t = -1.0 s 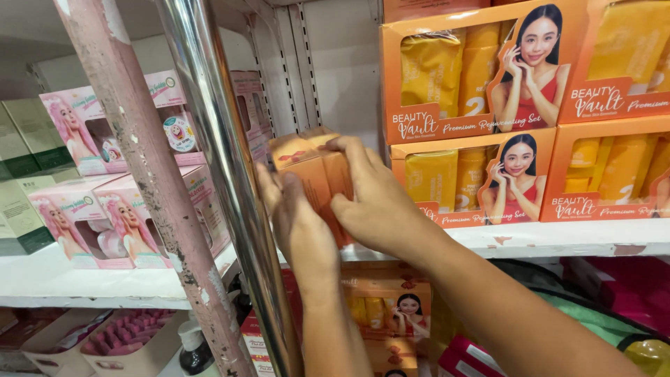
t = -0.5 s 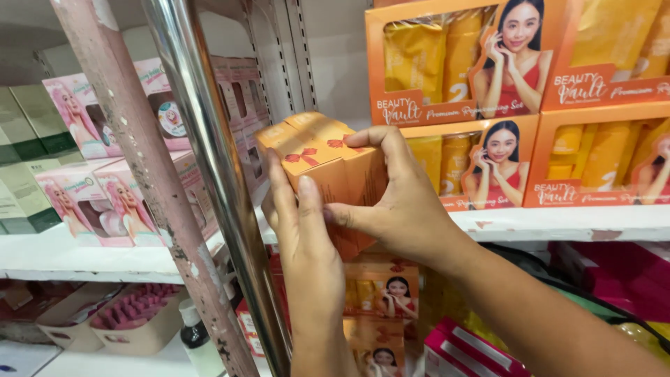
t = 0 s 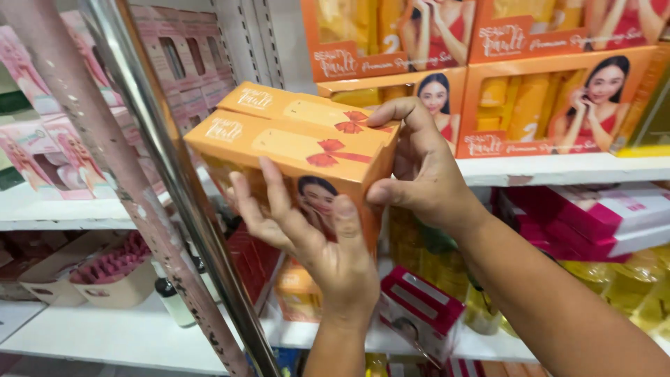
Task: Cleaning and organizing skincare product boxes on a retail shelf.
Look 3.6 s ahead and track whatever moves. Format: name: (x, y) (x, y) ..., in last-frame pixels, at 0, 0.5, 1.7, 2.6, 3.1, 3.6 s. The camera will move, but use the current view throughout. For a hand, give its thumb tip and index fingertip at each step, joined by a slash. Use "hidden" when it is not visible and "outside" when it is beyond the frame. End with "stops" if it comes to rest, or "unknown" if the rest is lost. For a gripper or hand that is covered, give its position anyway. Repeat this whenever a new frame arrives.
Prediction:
pair of orange Beauty Vault boxes: (298, 157) (423, 242) (371, 227) (334, 214) (335, 213) (333, 207)
left hand: (342, 201)/(263, 172) (514, 303)/(420, 271) (442, 267)/(410, 197) (332, 225)/(339, 204) (329, 223)/(329, 198) (358, 229)/(357, 202)
right hand: (373, 198)/(378, 121) (568, 254)/(506, 207) (441, 243)/(412, 225) (363, 239)/(376, 224) (349, 225)/(370, 214) (431, 248)/(458, 197)

